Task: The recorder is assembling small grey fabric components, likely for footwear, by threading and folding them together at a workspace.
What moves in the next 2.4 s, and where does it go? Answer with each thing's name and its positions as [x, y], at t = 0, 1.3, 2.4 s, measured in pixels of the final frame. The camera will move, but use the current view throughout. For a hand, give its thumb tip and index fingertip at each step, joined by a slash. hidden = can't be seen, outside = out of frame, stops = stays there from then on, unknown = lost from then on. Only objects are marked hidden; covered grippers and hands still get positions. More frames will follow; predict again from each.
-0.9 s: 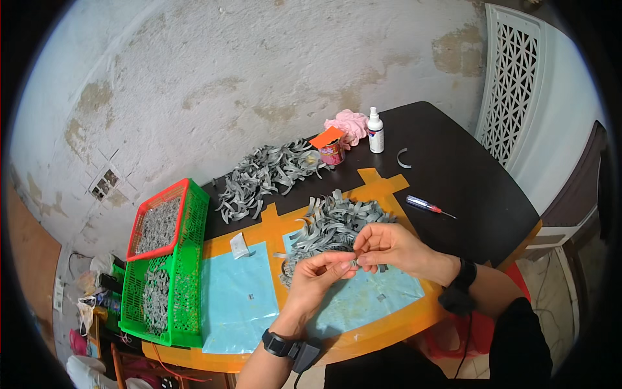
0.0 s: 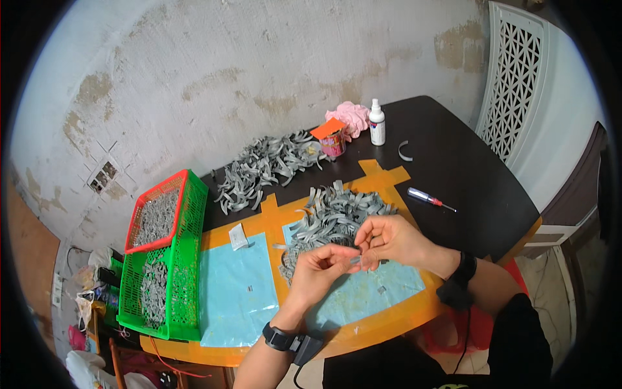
left hand: [351, 261]/[356, 251] [342, 257]/[344, 248] [351, 260]/[352, 253]
right hand: [364, 257]/[362, 244] [368, 250]/[356, 244] [370, 261]/[363, 261]

